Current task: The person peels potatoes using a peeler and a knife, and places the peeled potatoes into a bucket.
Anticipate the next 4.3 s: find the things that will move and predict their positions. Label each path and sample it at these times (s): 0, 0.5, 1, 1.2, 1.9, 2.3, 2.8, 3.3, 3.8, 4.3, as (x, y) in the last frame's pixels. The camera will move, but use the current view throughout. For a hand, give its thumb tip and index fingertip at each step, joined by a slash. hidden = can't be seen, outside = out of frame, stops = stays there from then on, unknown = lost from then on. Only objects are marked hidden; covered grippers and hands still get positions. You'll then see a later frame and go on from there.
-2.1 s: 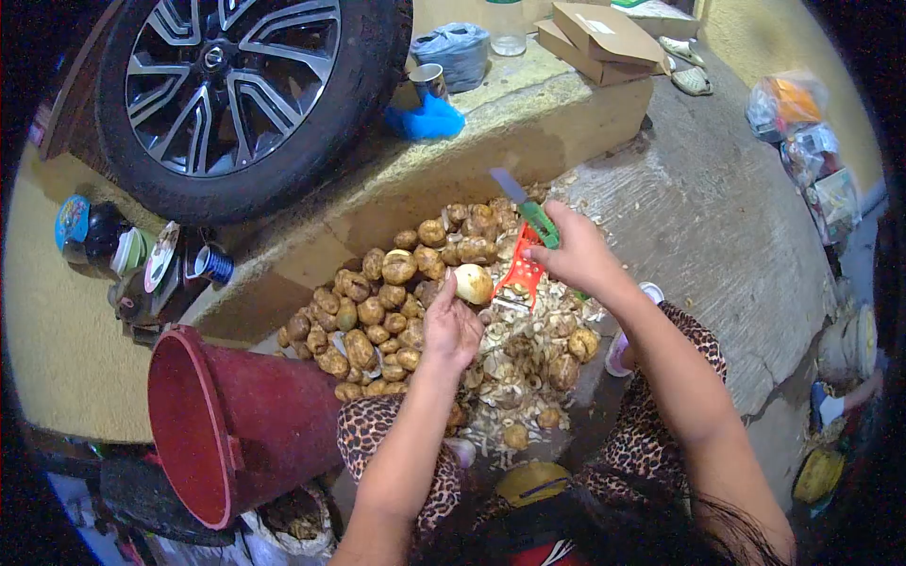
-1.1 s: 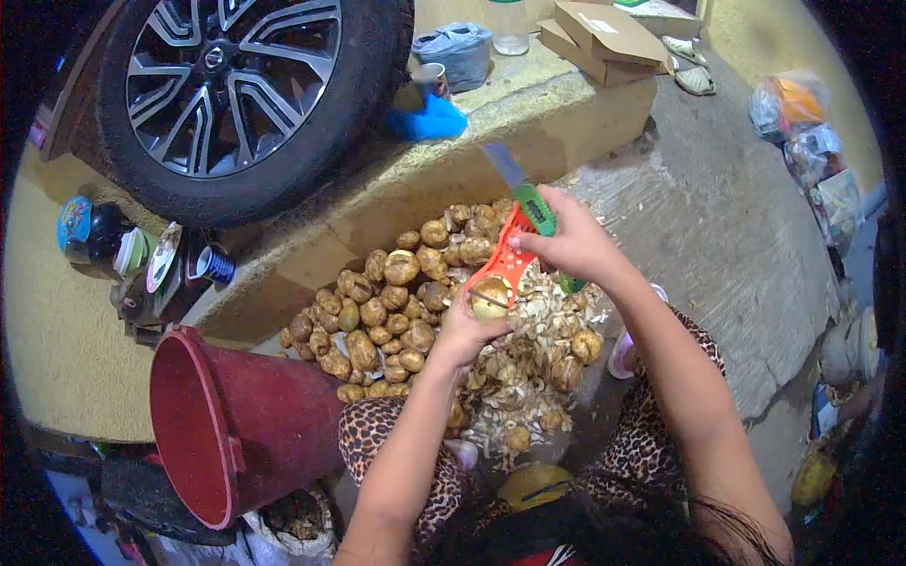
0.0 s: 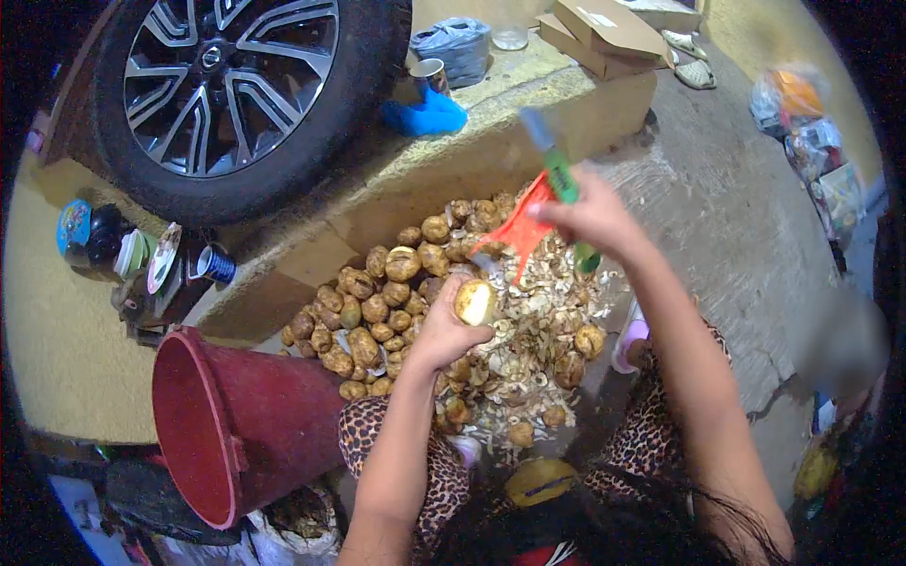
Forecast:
orange vegetable peeler: (521, 228) (507, 272) (554, 225) (544, 239) (512, 276) (558, 198) (518, 268) (542, 221) (507, 285) (514, 286)
green-handled knife: (561, 184) (537, 218) (592, 187) (582, 191) (537, 219) (606, 160) (555, 211) (582, 184) (533, 230) (539, 227)
small round potato: (476, 301) (477, 315) (492, 313) (482, 303) (489, 299) (473, 307) (484, 309) (483, 317) (483, 306) (496, 316)
left hand: (496, 332)/(481, 282) (488, 352)/(489, 285) (505, 346)/(501, 288) (502, 337)/(491, 283) (505, 325)/(491, 283) (494, 333)/(480, 292) (496, 339)/(479, 283) (502, 349)/(487, 291) (506, 332)/(493, 285) (510, 343)/(514, 301)
right hand: (532, 212)/(545, 197) (513, 254)/(526, 233) (563, 209)/(576, 180) (549, 229)/(558, 189) (519, 260)/(533, 224) (562, 185)/(584, 177) (521, 253)/(545, 232) (545, 202)/(569, 185) (513, 272)/(527, 238) (521, 271)/(536, 234)

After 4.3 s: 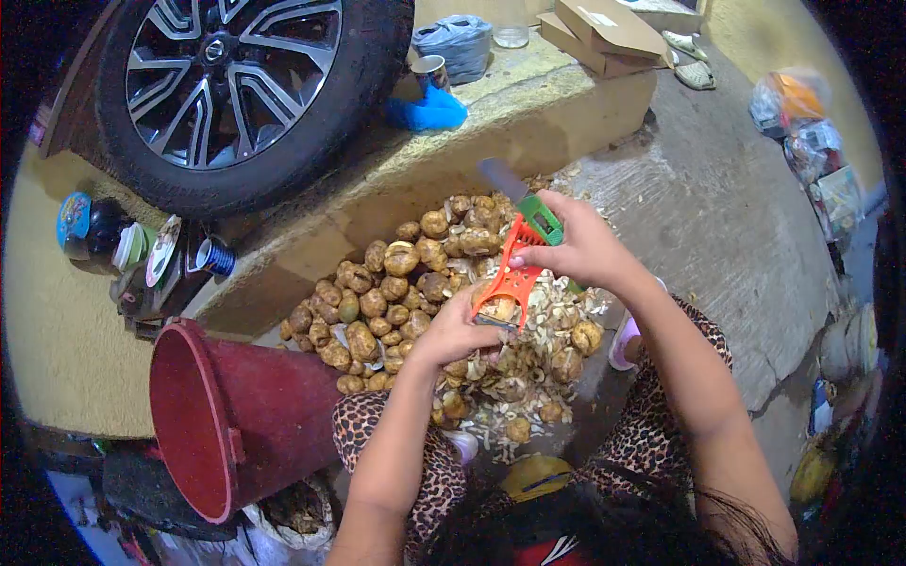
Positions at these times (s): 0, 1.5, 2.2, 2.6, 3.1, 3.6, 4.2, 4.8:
orange vegetable peeler: (512, 277) (495, 276) (509, 242) (512, 257) (519, 248) (513, 254) (523, 225) (511, 235)
green-handled knife: (538, 219) (524, 223) (548, 196) (546, 207) (557, 194) (546, 205) (557, 188) (546, 195)
small round potato: (494, 307) (476, 312) (464, 308) (474, 306) (478, 319) (480, 313) (477, 308) (466, 309)
left hand: (508, 334)/(513, 293) (481, 345)/(493, 302) (477, 343)/(481, 289) (504, 329)/(489, 284) (492, 346)/(494, 311) (507, 331)/(495, 285) (489, 327)/(487, 295) (476, 325)/(467, 291)
right hand: (519, 262)/(534, 227) (498, 258)/(513, 229) (510, 229)/(535, 211) (515, 242)/(533, 218) (528, 234)/(538, 196) (514, 237)/(536, 218) (527, 211)/(549, 182) (516, 220)/(539, 204)

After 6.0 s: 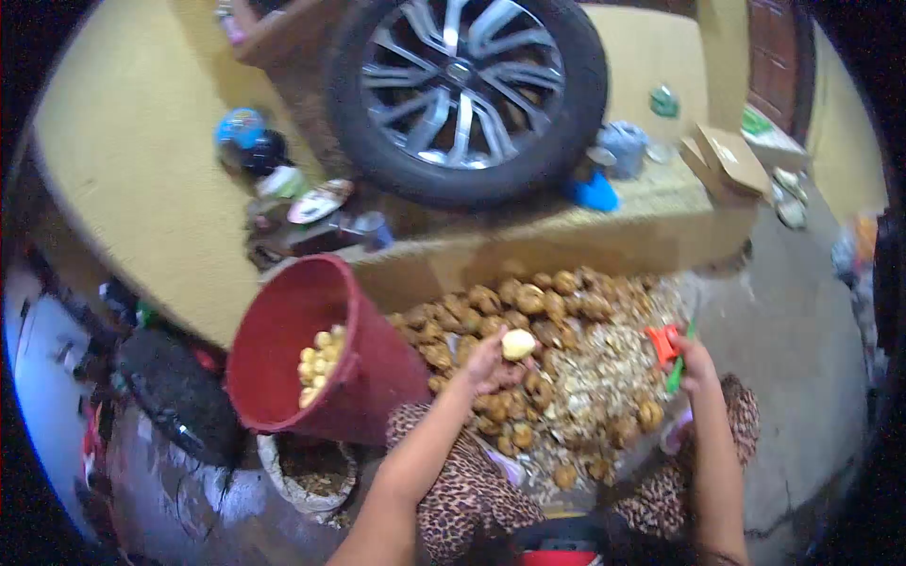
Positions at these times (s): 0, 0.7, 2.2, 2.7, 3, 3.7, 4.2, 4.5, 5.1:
orange vegetable peeler: (662, 344) (653, 365) (623, 367) (653, 340) (652, 310) (639, 308) (637, 316) (643, 313) (666, 291)
green-handled knife: (684, 354) (675, 367) (651, 342) (683, 329) (679, 301) (669, 290) (669, 291) (674, 285) (697, 274)
large oblong potato: hidden hidden (536, 387) (564, 309) (591, 318) (606, 325) (614, 337) (618, 336) (589, 321)
left hand: (504, 323)/(535, 342) (319, 330)/(277, 311) (534, 392)/(529, 378) (547, 300)/(561, 286) (572, 296)/(596, 295) (591, 298)/(614, 306) (607, 311)/(625, 319) (613, 307)/(631, 316) (583, 296)/(598, 304)
right hand: (671, 334)/(670, 327) (661, 352)/(662, 341) (631, 353)/(639, 346) (662, 323)/(663, 318) (662, 290)/(659, 287) (646, 295)/(650, 290) (645, 302)/(653, 296) (650, 297)/(658, 293) (674, 277)/(682, 279)

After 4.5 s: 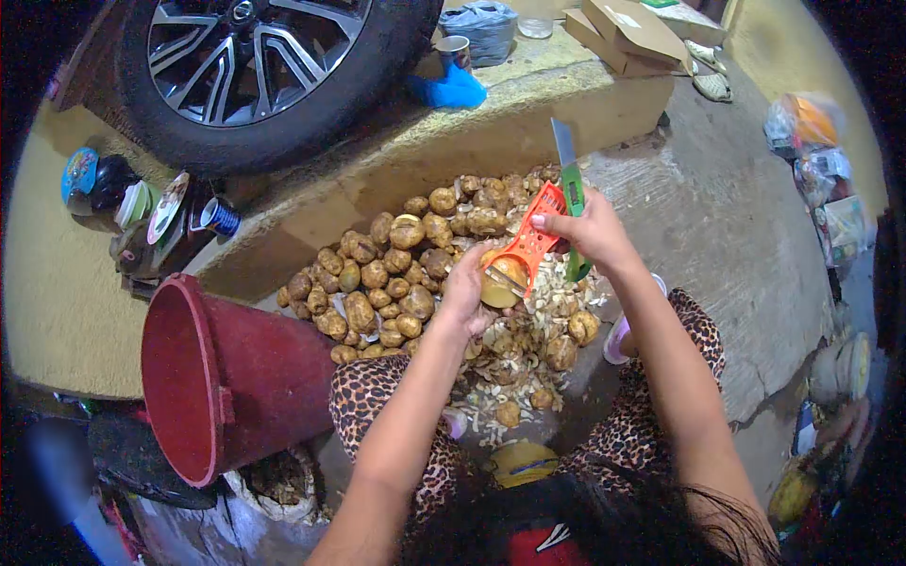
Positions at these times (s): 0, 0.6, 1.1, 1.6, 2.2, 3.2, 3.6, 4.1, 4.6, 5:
orange vegetable peeler: (529, 243) (561, 202) (530, 216) (515, 253) (521, 234) (573, 183) (520, 241) (513, 250) (511, 252) (583, 179)
green-handled knife: (572, 195) (607, 171) (577, 183) (556, 203) (565, 195) (624, 166) (565, 198) (558, 207) (555, 207) (632, 158)
large oblong potato: (503, 280) (454, 270) (479, 281) stops
left hand: (484, 241)/(515, 248) (435, 238)/(462, 241) (462, 250)/(487, 258) (476, 252)/(492, 250) (469, 254)/(484, 252) (466, 255)/(484, 256) (472, 254)/(495, 257) (464, 243)/(496, 250) (476, 248)/(502, 251) (467, 251)/(491, 255)
right hand: (536, 220)/(549, 210) (570, 181)/(584, 180) (543, 198)/(558, 197) (520, 228)/(537, 223) (533, 210)/(548, 204) (581, 170)/(591, 175) (530, 216)/(546, 210) (519, 228)/(535, 223) (521, 232)/(540, 212) (584, 172)/(602, 162)

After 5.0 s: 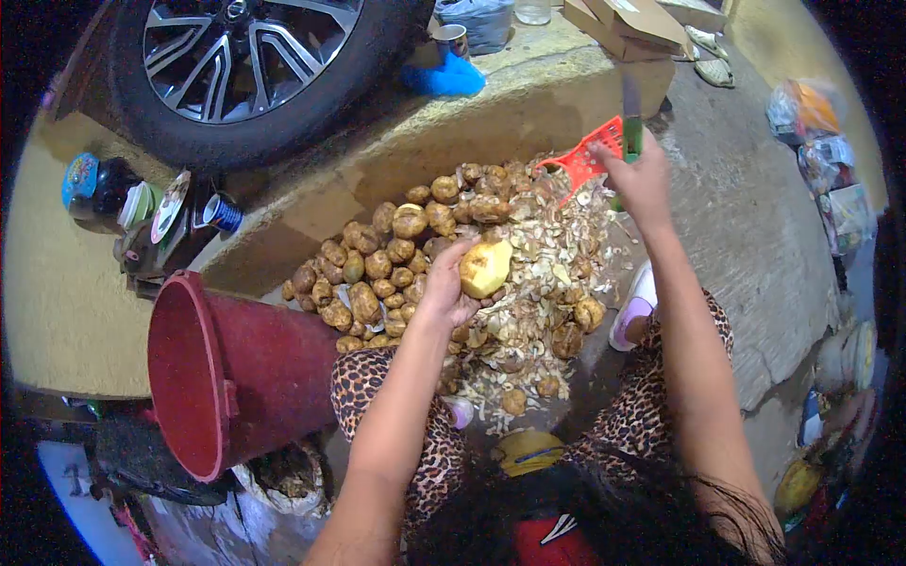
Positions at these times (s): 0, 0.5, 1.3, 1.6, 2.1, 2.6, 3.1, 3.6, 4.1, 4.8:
orange vegetable peeler: (582, 161) (568, 172) (561, 172) (553, 203) (560, 193) (533, 225) (574, 179) (535, 215) (523, 235) (545, 209)
green-handled knife: (631, 139) (617, 148) (576, 187) (599, 170) (592, 166) (575, 185) (611, 159) (583, 185) (566, 192) (591, 177)
large oblong potato: (484, 267) (489, 263) (489, 263) (482, 257) (495, 267) (501, 260) (493, 261) (482, 258) (499, 262) (498, 260)
left hand: (468, 236)/(492, 240) (478, 237)/(498, 234) (477, 234)/(500, 233) (470, 231)/(496, 228) (485, 237)/(507, 233) (488, 229)/(512, 229) (480, 229)/(496, 228) (467, 229)/(491, 232) (488, 230)/(506, 230) (486, 229)/(499, 224)
right hand: (583, 154)/(602, 144) (568, 164)/(585, 161) (554, 182)/(579, 165) (562, 185)/(576, 179) (564, 181)/(588, 168) (540, 210)/(559, 187) (574, 173)/(600, 166) (539, 199)/(554, 196) (529, 220)/(546, 207) (546, 198)/(561, 193)

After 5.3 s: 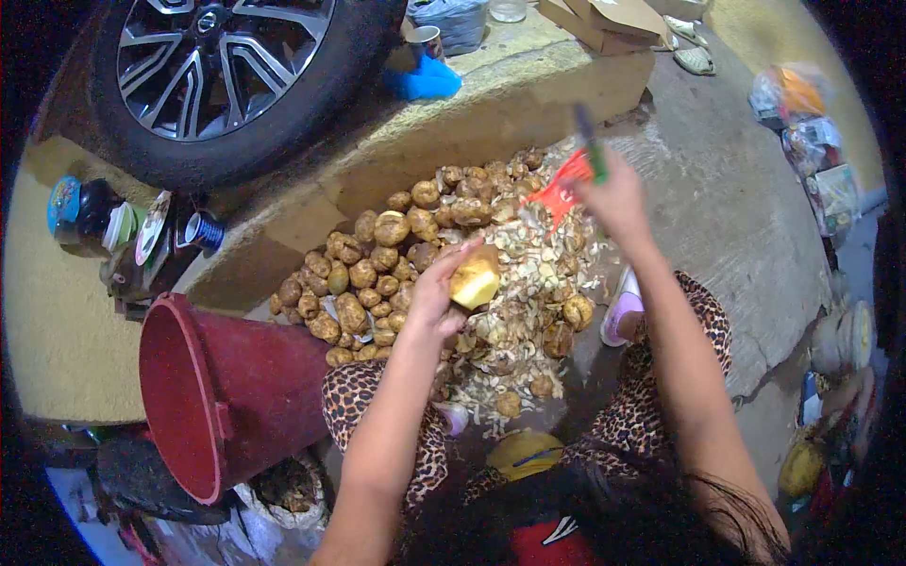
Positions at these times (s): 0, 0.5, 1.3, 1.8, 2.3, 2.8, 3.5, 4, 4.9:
orange vegetable peeler: (561, 190) (508, 246) (536, 198) (550, 201) (559, 185) (533, 188) (503, 218) (477, 253) (473, 261)
green-handled knife: (596, 161) (553, 201) (582, 169) (591, 165) (597, 156) (584, 155) (551, 178) (515, 208) (506, 214)
large oblong potato: (476, 277) (472, 285) (471, 285) (473, 289) (471, 286) (459, 287) (458, 271) (454, 257) (456, 271)
left hand: (463, 244)/(478, 237) (462, 245)/(485, 249) (466, 249)/(487, 252) (465, 254)/(481, 253) (462, 251)/(476, 248) (452, 257)/(462, 249) (440, 244)/(466, 241) (435, 238)/(457, 231) (439, 243)/(462, 239)
right hand: (558, 179)/(577, 174) (513, 230)/(530, 214) (538, 190)/(557, 174) (554, 189)/(572, 172) (558, 169)/(581, 158) (538, 174)/(553, 165) (505, 205)/(523, 198) (487, 237)/(505, 213) (481, 244)/(500, 214)

